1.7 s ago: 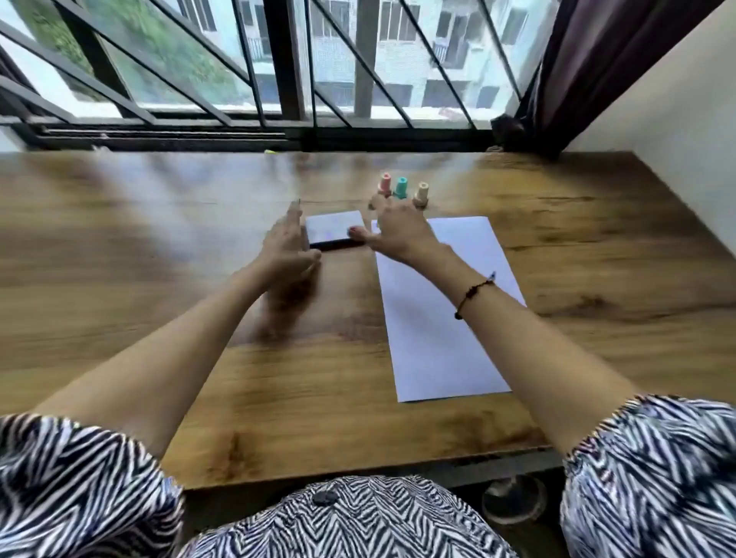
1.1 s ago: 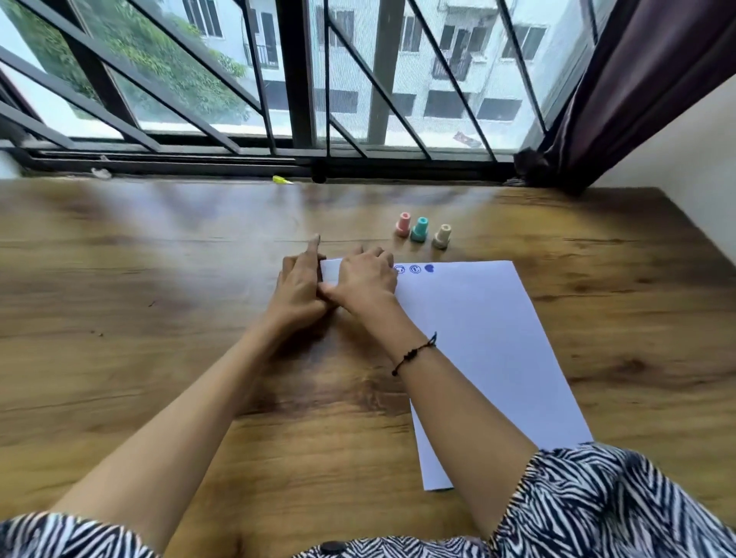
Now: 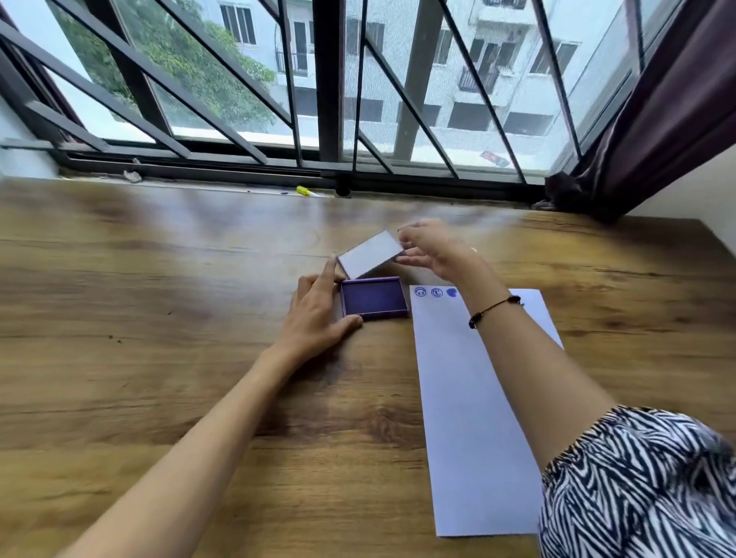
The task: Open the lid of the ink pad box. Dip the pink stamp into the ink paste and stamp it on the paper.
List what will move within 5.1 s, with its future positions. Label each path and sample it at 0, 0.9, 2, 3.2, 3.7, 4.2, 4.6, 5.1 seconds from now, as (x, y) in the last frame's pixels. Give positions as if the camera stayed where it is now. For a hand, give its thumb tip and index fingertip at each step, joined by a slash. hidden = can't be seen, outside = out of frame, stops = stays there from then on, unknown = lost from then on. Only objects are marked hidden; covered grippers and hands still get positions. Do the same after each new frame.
pink stamp: hidden (364, 281) (375, 288) (474, 289) (468, 292) (467, 293) (466, 294) (509, 284)
pink stamp cap: hidden (349, 282) (329, 283) (452, 339) (453, 341) (454, 342) (455, 347) (452, 339)
left hand: (362, 316)/(330, 250) (350, 296)/(343, 271) (332, 287)/(334, 281) (456, 345)/(452, 328) (457, 347)/(450, 331) (456, 345)/(451, 329) (460, 351)/(451, 338) (458, 345)/(452, 333)
right hand: (400, 241)/(396, 237) (356, 283)/(358, 277) (376, 281)/(371, 280) (477, 288)/(469, 285) (475, 287)/(469, 276) (475, 287)/(470, 286) (476, 286)/(468, 289) (500, 285)/(503, 281)

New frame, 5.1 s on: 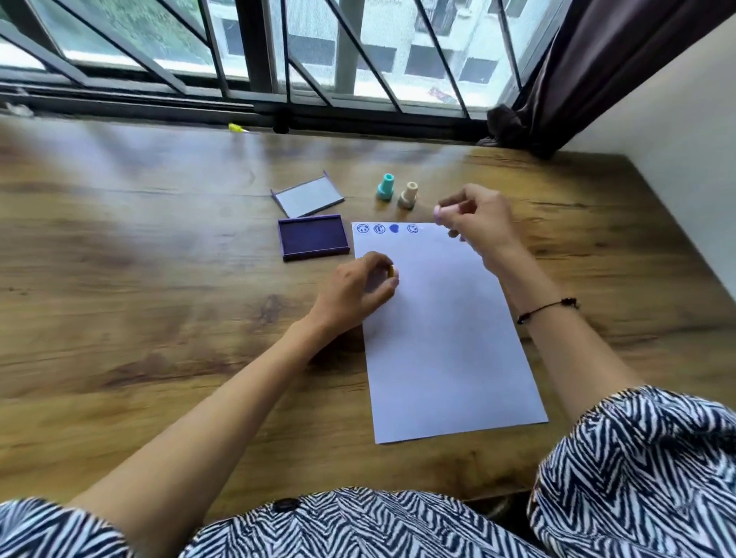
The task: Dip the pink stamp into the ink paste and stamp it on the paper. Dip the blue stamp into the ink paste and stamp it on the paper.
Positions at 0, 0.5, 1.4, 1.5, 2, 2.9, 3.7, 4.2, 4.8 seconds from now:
pink stamp: (446, 213) (397, 228) (371, 200) stops
blue stamp: (385, 186) (385, 186) (386, 187) (386, 187) (369, 162) (316, 227) (312, 232) (422, 209) (430, 224)
pink stamp cap: (392, 270) (381, 229) (370, 210) stops
blue stamp cap: (384, 196) (384, 196) (384, 196) (384, 196) (360, 167) (274, 218) (283, 210) (357, 230) (393, 255)
left hand: (397, 274)/(391, 264) (383, 236)/(381, 228) (331, 208)/(328, 201) (335, 208)/(332, 201) (332, 201)/(328, 188) (271, 214)/(273, 215) (280, 205)/(282, 205) (357, 236)/(360, 236) (396, 258)/(392, 254)
right hand: (436, 214)/(440, 210) (384, 224)/(387, 221) (373, 177)/(376, 174) (389, 159)/(389, 156) (368, 164)/(361, 156) (321, 218)/(312, 217) (319, 225)/(311, 222) (417, 213)/(417, 204) (435, 221)/(431, 217)

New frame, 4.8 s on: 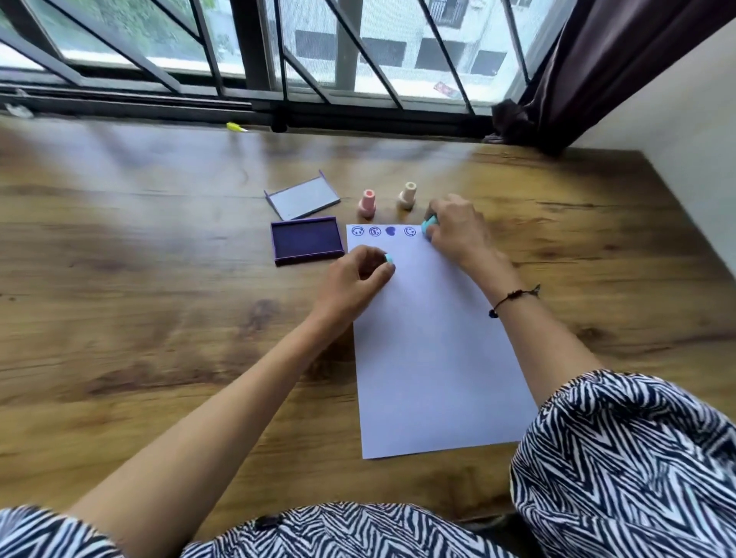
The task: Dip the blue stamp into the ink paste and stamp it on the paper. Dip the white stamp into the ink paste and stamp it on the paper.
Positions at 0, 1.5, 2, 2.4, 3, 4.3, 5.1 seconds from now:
blue stamp: (429, 225) (466, 199) (404, 228) (390, 243) (370, 247) (380, 185) (380, 185)
white stamp: (407, 194) (407, 194) (407, 194) (407, 194) (407, 194) (387, 199) (313, 216)
blue stamp cap: (389, 259) (391, 262) (386, 231) (377, 246) (359, 249) (379, 194) (379, 194)
white stamp cap: (405, 204) (405, 204) (405, 204) (405, 204) (405, 204) (381, 204) (303, 223)
left hand: (390, 263)/(387, 258) (394, 263)/(389, 256) (389, 238)/(392, 229) (375, 244)/(378, 246) (356, 247)/(366, 263) (362, 240)/(369, 235) (305, 222)/(311, 225)
right hand: (434, 223)/(430, 219) (460, 204)/(461, 196) (397, 234)/(398, 225) (383, 245)/(384, 239) (367, 248)/(363, 241) (390, 202)/(388, 196) (324, 212)/(314, 211)

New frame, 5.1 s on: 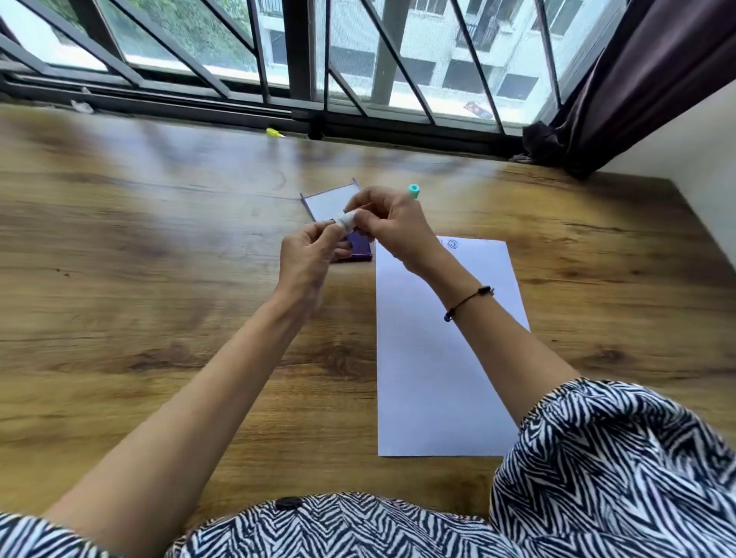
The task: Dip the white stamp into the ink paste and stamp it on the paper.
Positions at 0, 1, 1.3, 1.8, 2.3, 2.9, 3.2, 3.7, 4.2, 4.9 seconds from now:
white stamp: (350, 219) hidden hidden hidden (428, 219) (470, 240) (469, 241) (467, 240) (507, 220) (443, 247)
white stamp cap: (339, 224) (314, 238) (314, 237) (312, 240) (348, 241) (437, 268) (435, 268) (438, 268) (438, 268) (426, 248)
left hand: (341, 224)/(346, 227) (319, 238)/(324, 244) (317, 237)/(324, 245) (315, 241)/(323, 248) (350, 239)/(356, 249) (436, 264)/(436, 270) (434, 265)/(435, 269) (440, 264)/(438, 270) (442, 268)/(442, 272) (424, 254)/(425, 249)
right hand: (358, 216)/(349, 214) (338, 234)/(330, 235) (336, 235)/(331, 235) (339, 237)/(331, 237) (420, 220)/(424, 212) (475, 236)/(468, 232) (476, 235)/(470, 233) (478, 237)/(468, 235) (502, 222)/(501, 217) (437, 247)/(438, 243)

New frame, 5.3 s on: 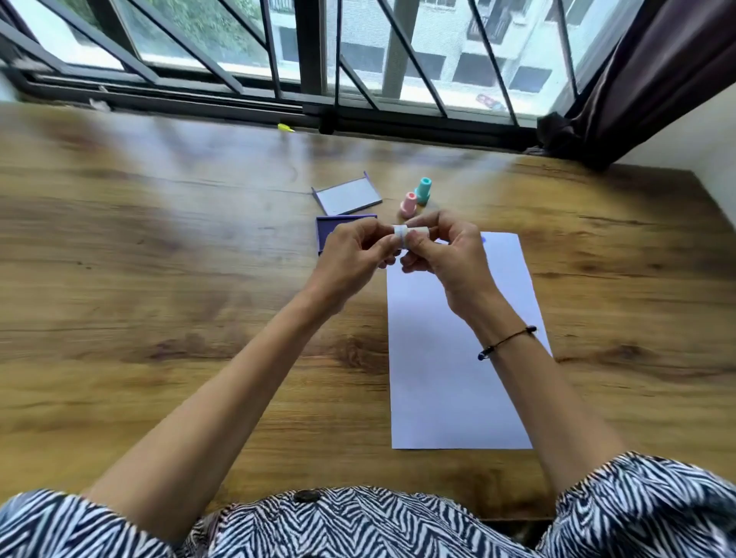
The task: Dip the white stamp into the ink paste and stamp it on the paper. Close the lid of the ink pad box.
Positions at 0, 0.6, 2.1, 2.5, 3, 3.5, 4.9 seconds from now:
white ink pad lid: (347, 197) (347, 197) (354, 206) (351, 226) (344, 254) (349, 251) (350, 243)
white stamp: (413, 235) (383, 219) hidden hidden (386, 212) stops
white stamp cap: (399, 236) hidden hidden hidden (383, 220) stops
left hand: (399, 236)/(405, 237) (321, 228)/(330, 220) (331, 235)/(368, 141) (321, 264)/(365, 180) (324, 283)/(358, 197) (322, 273)/(304, 187) (317, 267)/(308, 191)
right hand: (406, 235)/(407, 232) (395, 208)/(388, 202) (361, 149)/(311, 173) (327, 259)/(371, 198) (313, 276)/(370, 223) (318, 270)/(374, 249) (317, 262)/(373, 249)

